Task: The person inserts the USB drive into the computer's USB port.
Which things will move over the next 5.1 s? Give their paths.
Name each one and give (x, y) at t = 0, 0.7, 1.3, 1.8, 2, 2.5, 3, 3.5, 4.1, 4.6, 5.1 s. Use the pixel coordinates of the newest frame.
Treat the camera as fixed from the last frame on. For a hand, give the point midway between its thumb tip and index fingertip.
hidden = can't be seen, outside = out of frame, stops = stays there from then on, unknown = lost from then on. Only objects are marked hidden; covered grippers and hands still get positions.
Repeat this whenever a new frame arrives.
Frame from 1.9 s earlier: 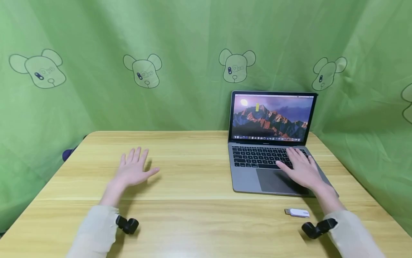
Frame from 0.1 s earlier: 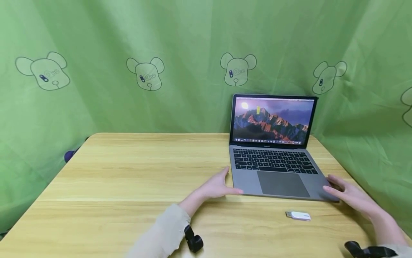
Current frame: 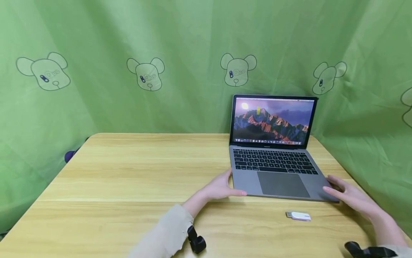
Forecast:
right hand: (334, 180) (334, 179) (334, 181) (335, 182) (337, 182) (338, 184) (339, 185) (340, 186) stops

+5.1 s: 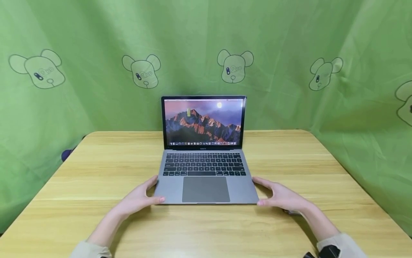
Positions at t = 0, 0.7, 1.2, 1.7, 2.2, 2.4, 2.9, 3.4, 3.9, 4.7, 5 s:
white USB drive: (294, 212) (294, 212) (294, 212) (294, 212) (295, 210) (295, 210) (293, 206) (284, 194) (279, 183) (271, 170) (267, 167)
left hand: (171, 185) (170, 183) (168, 177) (170, 185) (173, 189) stops
right hand: (263, 188) (264, 185) (276, 182) (293, 194) (298, 207) (298, 207) (298, 206) (291, 195) (286, 185) (279, 171) (274, 168)

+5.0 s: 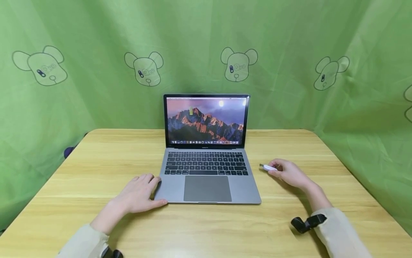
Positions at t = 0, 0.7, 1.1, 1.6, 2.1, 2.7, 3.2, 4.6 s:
white USB drive: (269, 168) (263, 165) (260, 162) (257, 160) stops
right hand: (277, 169) (272, 165) (269, 163) (266, 161) stops

